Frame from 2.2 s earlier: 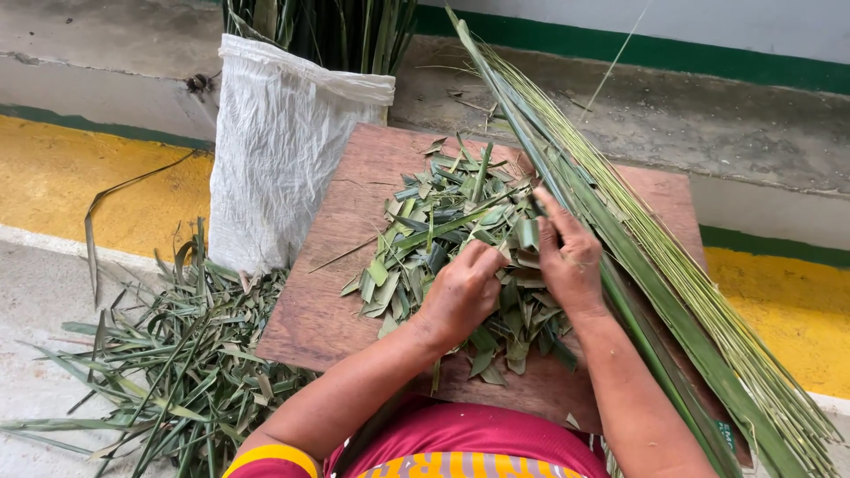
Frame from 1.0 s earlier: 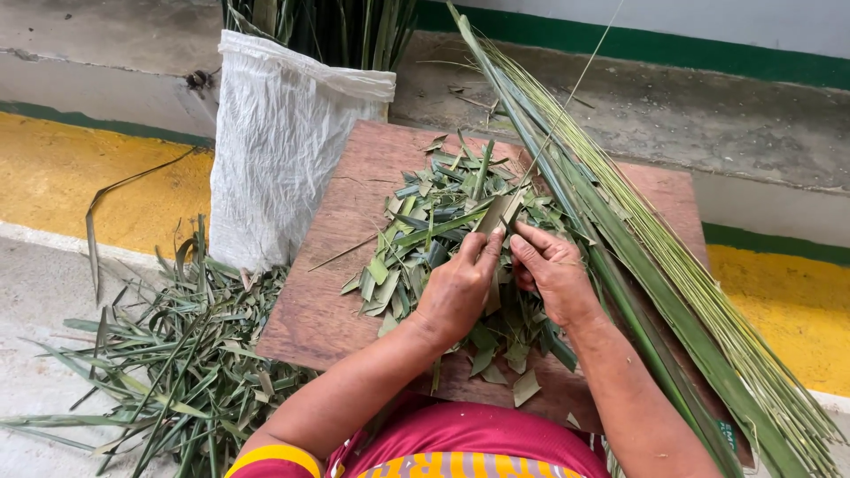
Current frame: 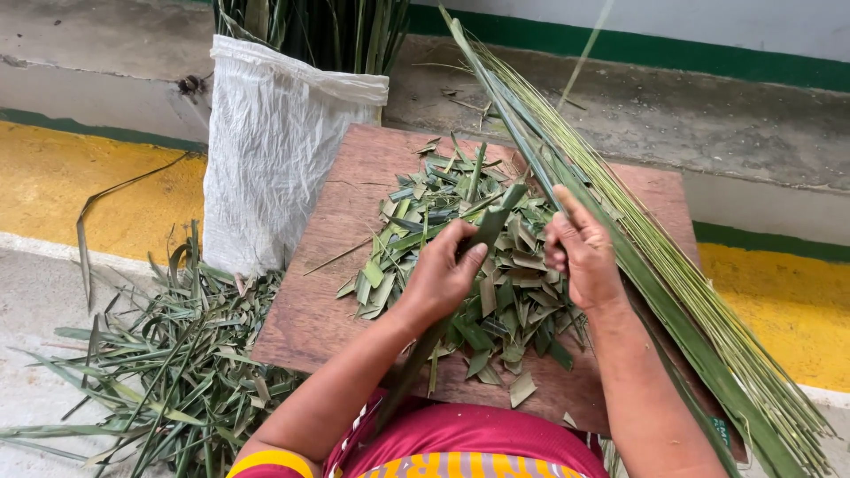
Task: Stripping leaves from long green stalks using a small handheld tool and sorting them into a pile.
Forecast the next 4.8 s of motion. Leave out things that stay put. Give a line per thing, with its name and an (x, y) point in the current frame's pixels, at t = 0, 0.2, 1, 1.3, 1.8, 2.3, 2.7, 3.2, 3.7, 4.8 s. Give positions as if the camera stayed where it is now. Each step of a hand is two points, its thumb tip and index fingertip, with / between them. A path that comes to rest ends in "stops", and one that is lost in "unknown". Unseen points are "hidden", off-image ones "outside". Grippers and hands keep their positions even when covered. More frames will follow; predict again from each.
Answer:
green palm leaf with thin midrib: (493, 226) (498, 232) (487, 236) (487, 233) (473, 231) (470, 227) (471, 227) (472, 227) (490, 243) (478, 286)
small black knife: hidden hidden (534, 255) (531, 252) (545, 241) hidden hidden hidden (554, 248) (593, 234)
left hand: (487, 248)/(479, 242) (484, 248)/(490, 244) (488, 249)/(481, 231) (486, 251)/(485, 233) (478, 245)/(474, 225) (476, 238)/(473, 222) (478, 241)/(472, 218) (481, 245)/(476, 224) (495, 260)/(492, 237) (476, 306)/(479, 286)
right hand: (557, 218)/(563, 187) (524, 243)/(511, 237) (510, 252)/(502, 212) (508, 247)/(524, 195) (535, 224)/(559, 183) (541, 234)/(517, 217) (538, 238)/(517, 199) (529, 239)/(575, 182) (552, 228)/(547, 204) (597, 209)/(588, 188)

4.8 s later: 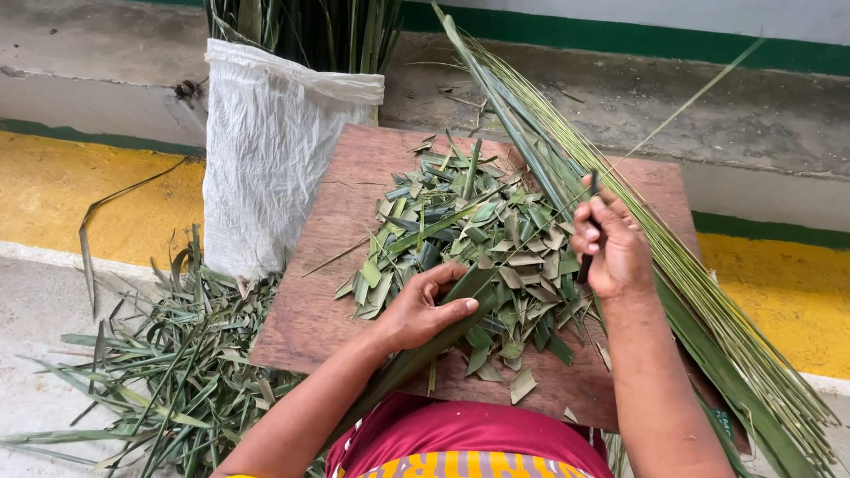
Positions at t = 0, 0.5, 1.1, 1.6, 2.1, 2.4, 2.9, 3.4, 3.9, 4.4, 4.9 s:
small black knife: (591, 228) (530, 272) (568, 249) (588, 261) (560, 251) (566, 246) (563, 268) (532, 247) (604, 225) (566, 261) (516, 234)
left hand: (475, 305)/(478, 284) (472, 297)/(468, 285) (473, 302)/(466, 290) (469, 301)/(462, 288) (468, 305)/(468, 289) (469, 305)/(470, 286) (470, 296)/(466, 285) (471, 299)/(470, 289) (476, 309)/(470, 299) (468, 293)/(459, 284) (470, 295)/(463, 285)
right hand: (595, 204)/(585, 182) (514, 254)/(494, 232) (561, 224)/(548, 210) (579, 213)/(573, 180) (549, 227)/(536, 215) (561, 218)/(546, 204) (564, 217)/(564, 176) (528, 235)/(515, 220) (608, 199)/(604, 183) (558, 217)/(547, 187) (520, 239)/(509, 226)

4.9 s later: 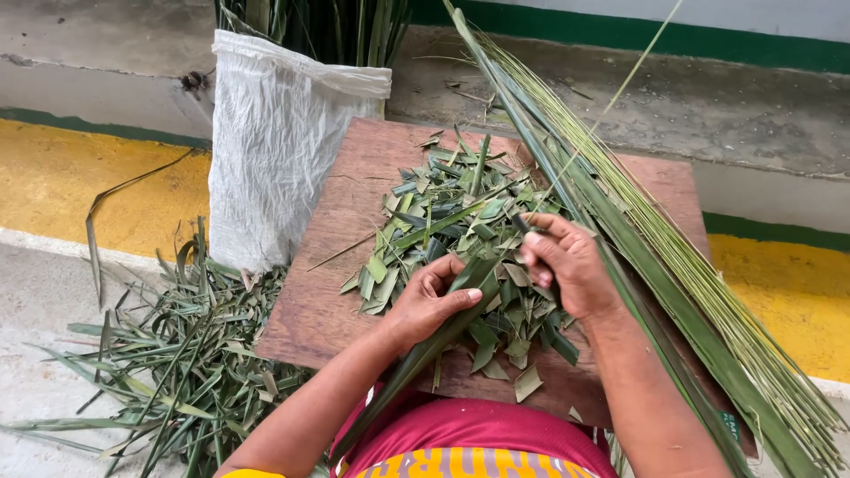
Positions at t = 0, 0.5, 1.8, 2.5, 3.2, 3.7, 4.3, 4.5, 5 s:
green palm leaf with thin midrib: (478, 275) (477, 272) (487, 276) (488, 275) (484, 230) (511, 214) (504, 217) (509, 219) (513, 217)
small black knife: (526, 234) (500, 256) (497, 260) (508, 251) (563, 242) (524, 231) (525, 233) (518, 230) (530, 236)
left hand: (478, 294)/(472, 284) (478, 292)/(472, 283) (475, 302)/(480, 280) (475, 306)/(480, 284) (479, 242)/(478, 235) (511, 235)/(518, 224) (508, 237)/(509, 225) (510, 242)/(511, 231) (503, 227)/(512, 232)
right hand: (530, 239)/(520, 225) (506, 262)/(491, 248) (508, 267)/(493, 259) (519, 259)/(507, 253) (580, 213)/(558, 212) (534, 242)/(522, 216) (528, 244)/(516, 218) (524, 242)/(543, 188) (528, 248)/(511, 213)

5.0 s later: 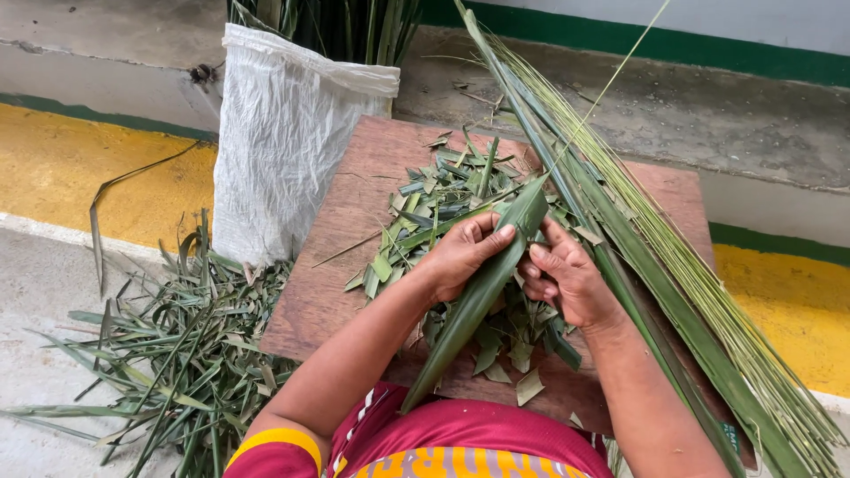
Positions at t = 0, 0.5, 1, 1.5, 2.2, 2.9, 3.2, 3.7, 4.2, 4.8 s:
green palm leaf with thin midrib: (521, 219) (529, 220) (517, 220) (546, 228) (528, 222) (538, 236) (511, 231) (514, 221) (518, 226) (517, 229)
small black knife: (537, 239) (527, 229) (547, 257) (569, 288) (574, 244) (579, 203) hidden hidden hidden hidden
left hand: (510, 229)/(518, 234) (516, 236)/(518, 242) (516, 250)/(512, 241) (512, 245)/(534, 256) (516, 240)/(522, 240) (530, 261)/(525, 271) (515, 244)/(513, 249) (512, 243)/(516, 232) (515, 248)/(517, 255) (520, 250)/(518, 261)
right hand: (535, 250)/(519, 215) (532, 243)/(560, 191) (544, 235)/(531, 206) (582, 236)/(566, 207) (540, 243)/(525, 227) (573, 220)/(582, 191) (570, 224)/(573, 181) (547, 240)/(534, 220) (537, 246)/(532, 210) (568, 230)/(551, 202)

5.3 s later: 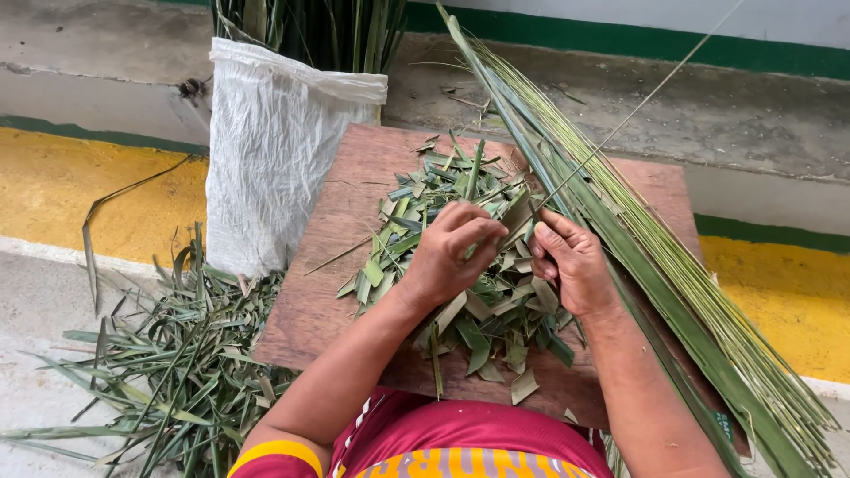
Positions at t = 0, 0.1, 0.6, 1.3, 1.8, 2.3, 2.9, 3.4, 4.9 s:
green palm leaf with thin midrib: (517, 216) (521, 218) (508, 218) (504, 236) (497, 236) (493, 236) (492, 241) (482, 243) (510, 239)
left hand: (500, 241)/(501, 230) (500, 251)/(502, 232) (496, 240)/(491, 230) (503, 251)/(508, 247) (500, 252)/(496, 247) (498, 250)/(497, 244) (492, 263)/(494, 254) (482, 263)/(485, 254) (490, 260)/(493, 248)
right hand: (543, 231)/(528, 215) (542, 230)/(529, 213) (546, 234)/(531, 199) (527, 236)/(542, 189) (561, 214)/(577, 189) (526, 244)/(515, 219) (541, 237)/(530, 217) (517, 251)/(506, 227) (532, 241)/(523, 224)

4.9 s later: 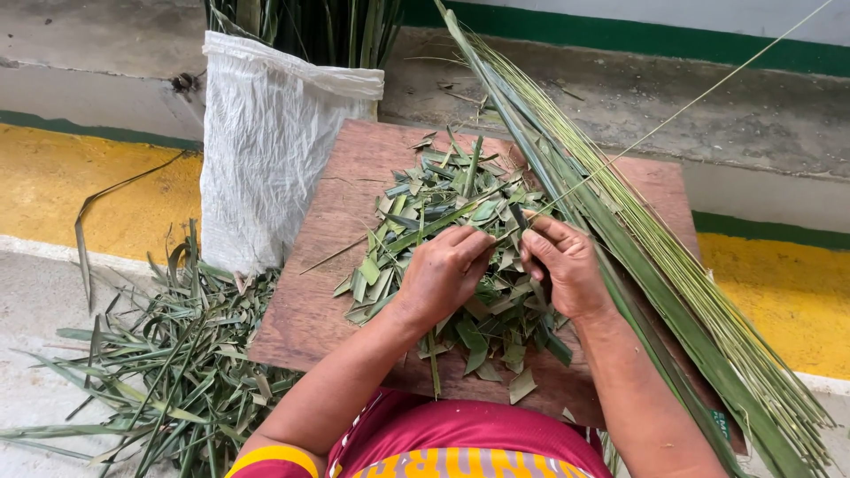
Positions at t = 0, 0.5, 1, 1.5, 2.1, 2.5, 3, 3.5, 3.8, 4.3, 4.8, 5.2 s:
green palm leaf with thin midrib: (507, 234) (517, 232) (506, 246) (510, 234) (523, 225) (522, 228) (521, 223) (482, 219) (499, 232) stops
small black knife: (526, 231) (590, 244) (589, 226) (539, 234) (611, 222) (608, 221) (612, 217) (570, 194) (605, 183) (585, 188) (602, 183) (620, 186)
left hand: (488, 255)/(490, 243) (489, 255)/(487, 246) (493, 264)/(483, 254) (489, 250)/(485, 243) (473, 252)/(485, 238) (473, 253)/(487, 238) (473, 248)/(479, 234) (471, 235)/(467, 229) (482, 250)/(480, 244) (482, 253)/(481, 243) (475, 248)/(472, 237) (475, 248)/(473, 237)
right hand: (529, 236)/(521, 218) (593, 210)/(583, 192) (591, 213)/(582, 200) (542, 231)/(532, 222) (613, 204)/(607, 190) (610, 202)/(602, 191) (617, 198)/(609, 186) (572, 212)/(567, 190) (599, 200)/(610, 173) (584, 202)/(593, 177) (601, 200)/(612, 170) (609, 195)/(622, 176)

